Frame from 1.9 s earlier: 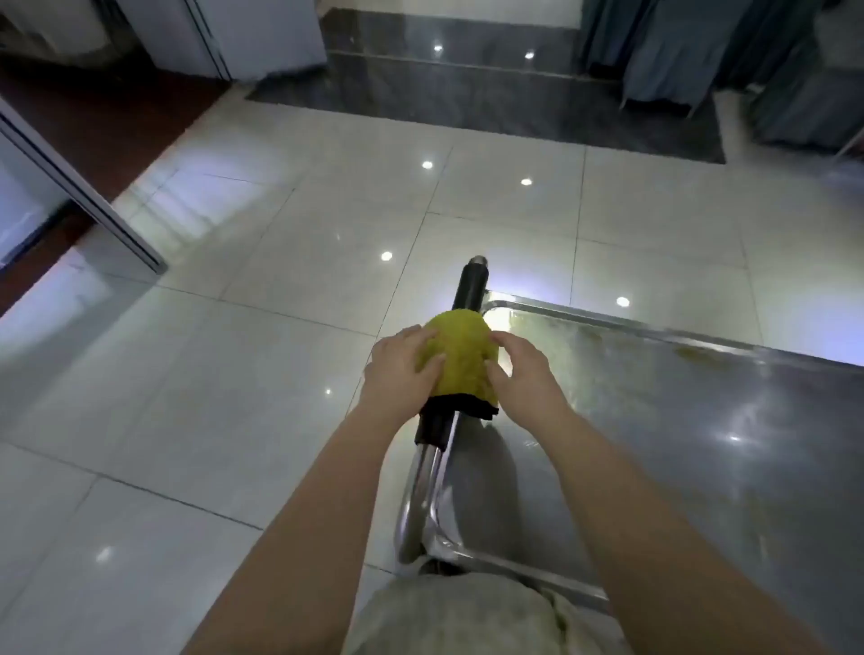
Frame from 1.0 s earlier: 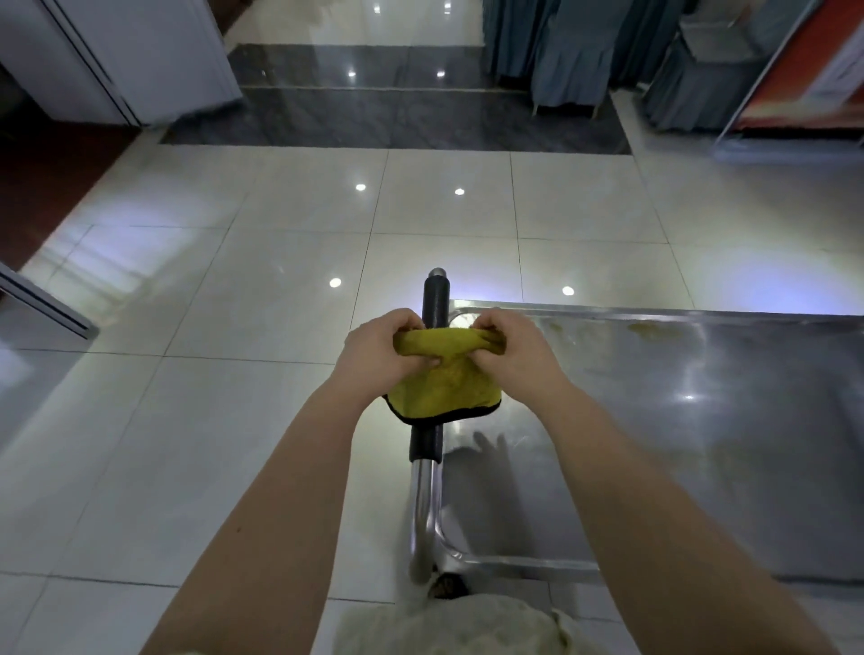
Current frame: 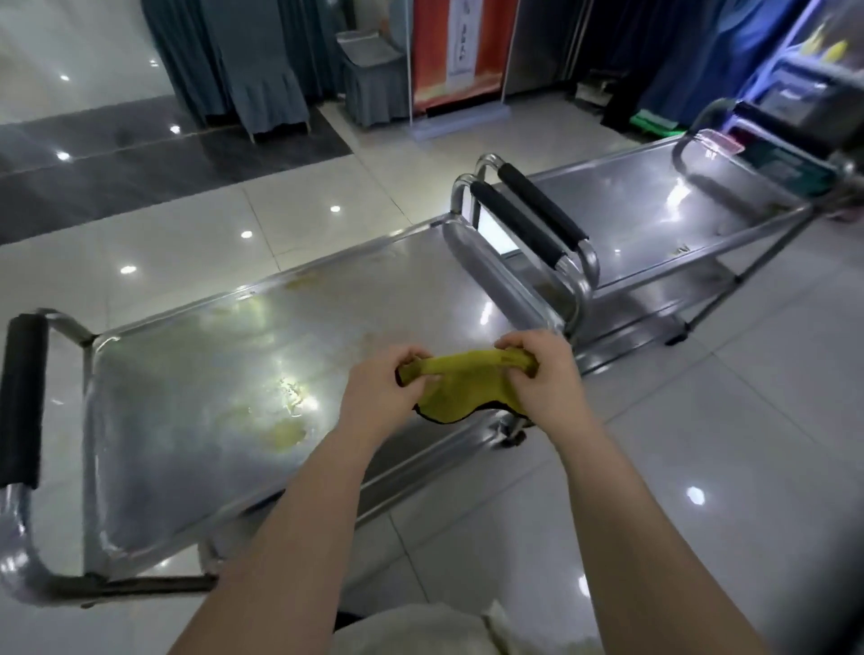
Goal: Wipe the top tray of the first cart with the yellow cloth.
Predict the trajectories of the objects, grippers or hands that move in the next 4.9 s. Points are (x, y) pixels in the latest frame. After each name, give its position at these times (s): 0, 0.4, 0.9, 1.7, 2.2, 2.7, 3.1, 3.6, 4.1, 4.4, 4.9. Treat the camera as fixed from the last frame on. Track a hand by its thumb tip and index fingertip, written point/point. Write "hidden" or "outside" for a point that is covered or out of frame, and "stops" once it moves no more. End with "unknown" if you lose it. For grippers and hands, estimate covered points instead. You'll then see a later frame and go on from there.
yellow cloth with black trim: (466, 381) (513, 398) (513, 308) (513, 271) (513, 318) (507, 322) (502, 324) (501, 320) (469, 339) (493, 285) (437, 313)
left hand: (437, 378)/(438, 361) (489, 400)/(487, 391) (492, 323)/(489, 306) (476, 280)/(485, 269) (478, 311)/(479, 308) (477, 309)/(476, 312) (460, 334)/(446, 313) (424, 329)/(411, 312) (394, 326)/(402, 307) (390, 321)/(390, 306) (393, 340)/(374, 298)
right hand: (515, 369)/(497, 350) (557, 391)/(539, 374) (536, 296)/(517, 284) (550, 262)/(532, 254) (526, 284)/(511, 283) (508, 288)/(502, 289) (482, 338)/(475, 301) (472, 331)/(469, 305) (454, 368)/(433, 338) (463, 297)/(465, 273) (401, 327)/(408, 295)

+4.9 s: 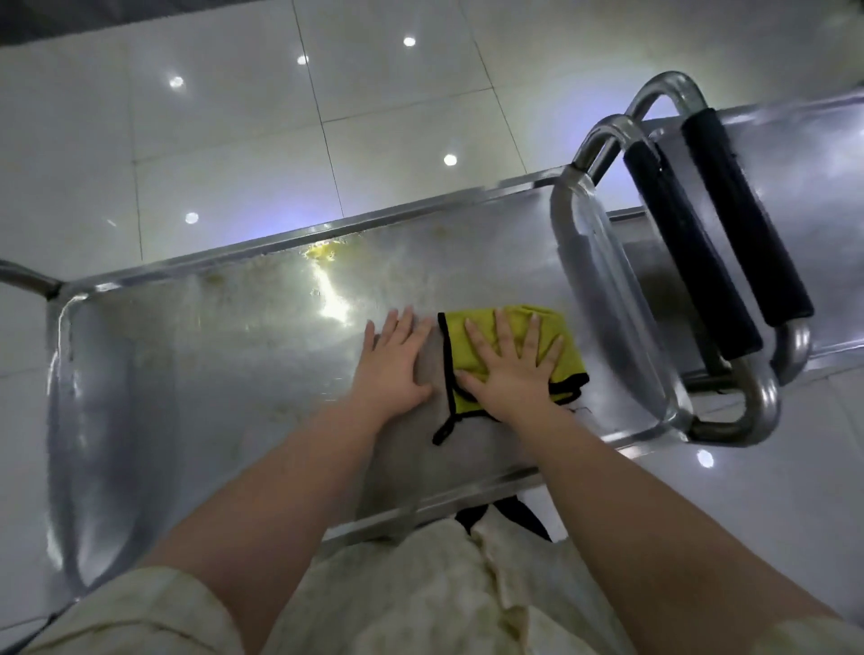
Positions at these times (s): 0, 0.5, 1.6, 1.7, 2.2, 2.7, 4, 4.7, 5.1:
yellow cloth with black trim: (510, 361) (505, 355) (444, 285) (495, 267) (423, 266) (561, 220) (488, 452) (494, 299) (497, 235)
left hand: (438, 384)/(425, 312) (436, 378)/(424, 291) (376, 329)/(360, 252) (380, 327)/(364, 249) (385, 326)/(361, 256) (392, 323)/(370, 251) (397, 361)/(385, 311) (416, 325)/(395, 252) (417, 324)/(391, 254)
right hand: (453, 368)/(474, 317) (449, 358)/(474, 311) (402, 302)/(406, 256) (446, 276)/(457, 235) (377, 285)/(380, 240) (511, 214)/(534, 187) (440, 471)/(451, 416) (445, 305)/(459, 262) (447, 246)/(461, 207)

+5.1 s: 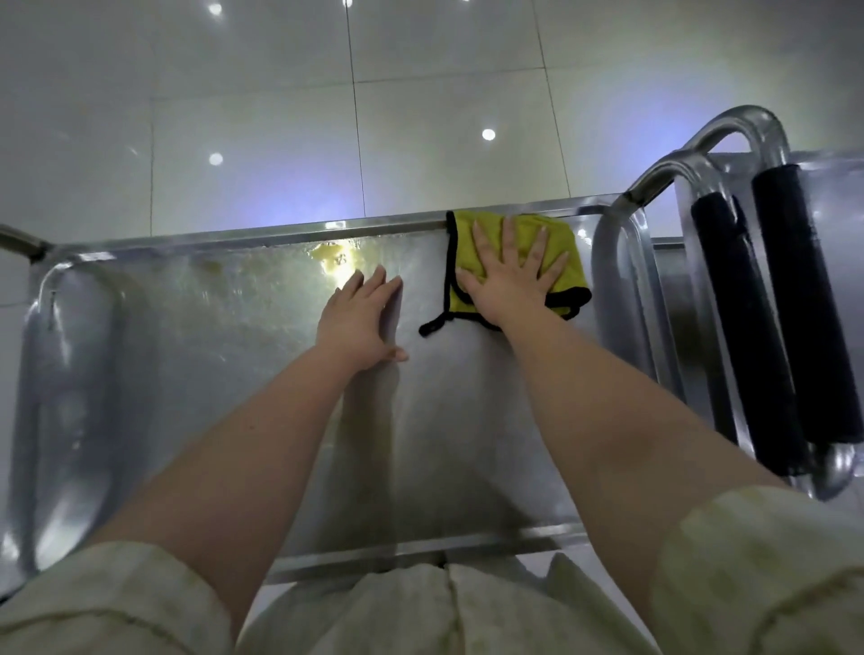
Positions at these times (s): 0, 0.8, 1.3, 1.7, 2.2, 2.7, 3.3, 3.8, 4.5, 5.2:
yellow cloth with black trim: (514, 266) (572, 480) (577, 264) (602, 280) (634, 500) (626, 501) (352, 498) (351, 498) (333, 469) (417, 411)
left hand: (409, 354)/(393, 271) (408, 356)/(396, 276) (423, 344)/(420, 273) (469, 360)/(469, 283) (470, 367)/(474, 298) (315, 397)/(310, 341) (273, 387)/(287, 353) (195, 478)/(186, 427) (196, 450)/(201, 398) (225, 361)/(225, 316)
right hand: (457, 270)/(479, 226) (511, 488)/(531, 431) (519, 265)/(543, 221) (541, 281)/(570, 239) (572, 491)/(603, 441) (562, 487)/(599, 438) (290, 504)/(318, 445) (284, 507)/(314, 446) (272, 453)/(313, 405) (374, 388)/(403, 352)

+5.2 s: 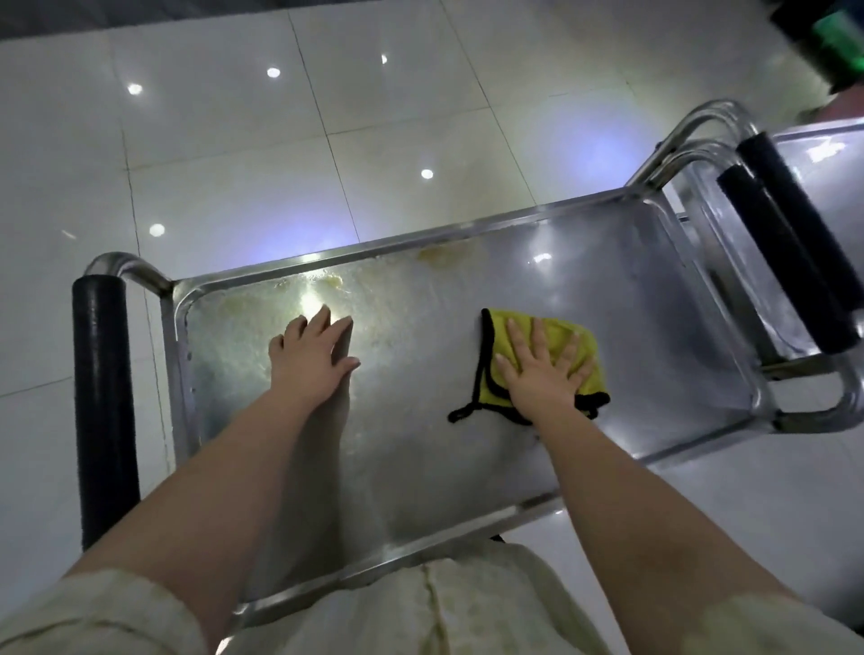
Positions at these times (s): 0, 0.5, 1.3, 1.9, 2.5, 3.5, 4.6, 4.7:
yellow cloth with black trim: (540, 363) (403, 372) (387, 337) (412, 289) (392, 308) (445, 415) (484, 337) (475, 286)
left hand: (356, 358)/(346, 320) (310, 331)/(313, 303) (310, 317)/(308, 289) (317, 314)/(313, 287) (313, 342)/(303, 307) (328, 357)/(324, 321) (368, 320)/(370, 295) (368, 318)/(370, 295)
right hand: (497, 353)/(513, 319) (370, 402)/(354, 356) (356, 372)/(339, 332) (358, 293)/(366, 255) (342, 326)/(345, 283) (394, 422)/(402, 377) (438, 343)/(444, 304) (429, 285)/(437, 250)

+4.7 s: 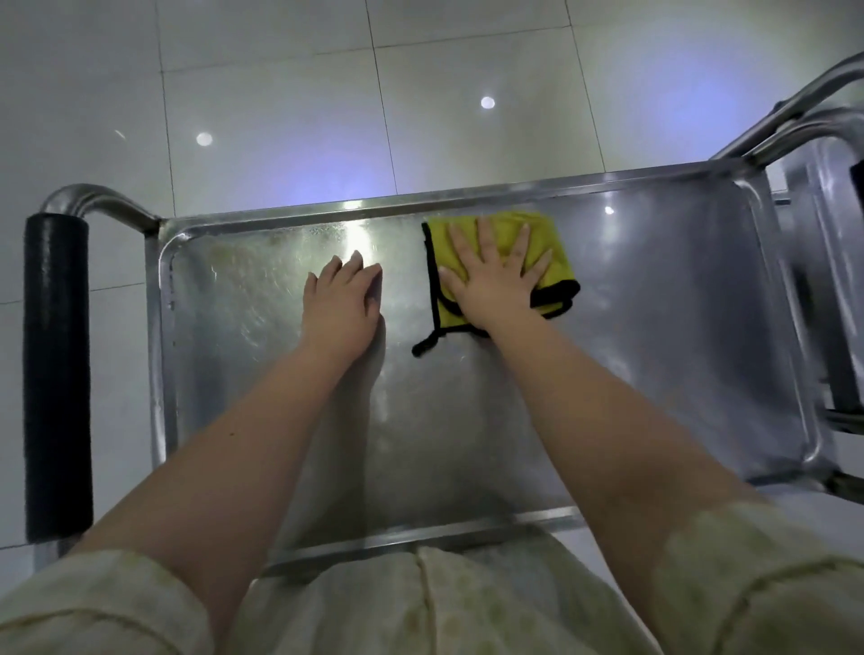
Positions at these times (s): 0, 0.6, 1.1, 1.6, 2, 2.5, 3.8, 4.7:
yellow cloth with black trim: (497, 271) (552, 455) (409, 490) (286, 508) (287, 501) (291, 467) (365, 333) (376, 278)
left hand: (366, 295)/(373, 266) (393, 334)/(404, 296) (290, 448)/(297, 405) (299, 494)/(294, 443) (333, 501)/(306, 439) (335, 459)/(305, 403) (429, 354)/(415, 301) (433, 295)/(411, 238)
right hand: (442, 264)/(459, 222) (498, 459)/(515, 410) (347, 490)/(372, 440) (319, 494)/(318, 447) (366, 459)/(367, 410) (390, 449)/(390, 390) (427, 384)/(442, 339) (424, 385)/(441, 346)

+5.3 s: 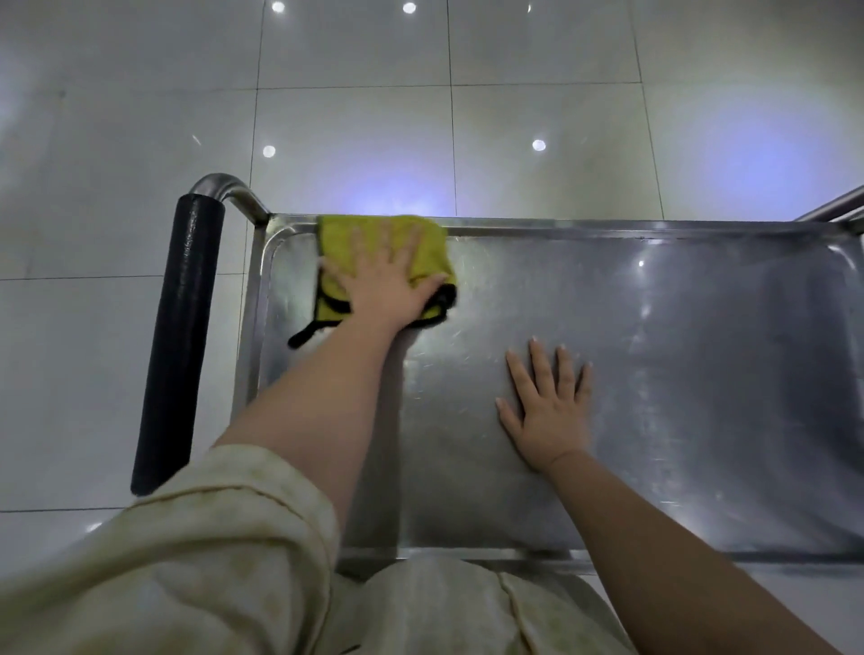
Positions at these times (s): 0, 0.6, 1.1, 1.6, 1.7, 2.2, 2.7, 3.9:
yellow cloth with black trim: (385, 270) (400, 356) (418, 512) (454, 304) (465, 277) (431, 460) (331, 461) (345, 517)
left hand: (446, 268)/(413, 226) (457, 378)/(434, 317) (482, 551)/(463, 477) (518, 305)/(484, 256) (529, 282)/(495, 236) (493, 486)/(466, 421) (391, 465)/(356, 407) (397, 527)/(376, 464)
right hand: (502, 398)/(517, 350) (505, 399)/(519, 352) (505, 399)/(520, 353) (506, 399)/(521, 352) (507, 399)/(522, 351) (521, 398)/(513, 361) (465, 413)/(482, 366) (465, 412)/(483, 366)

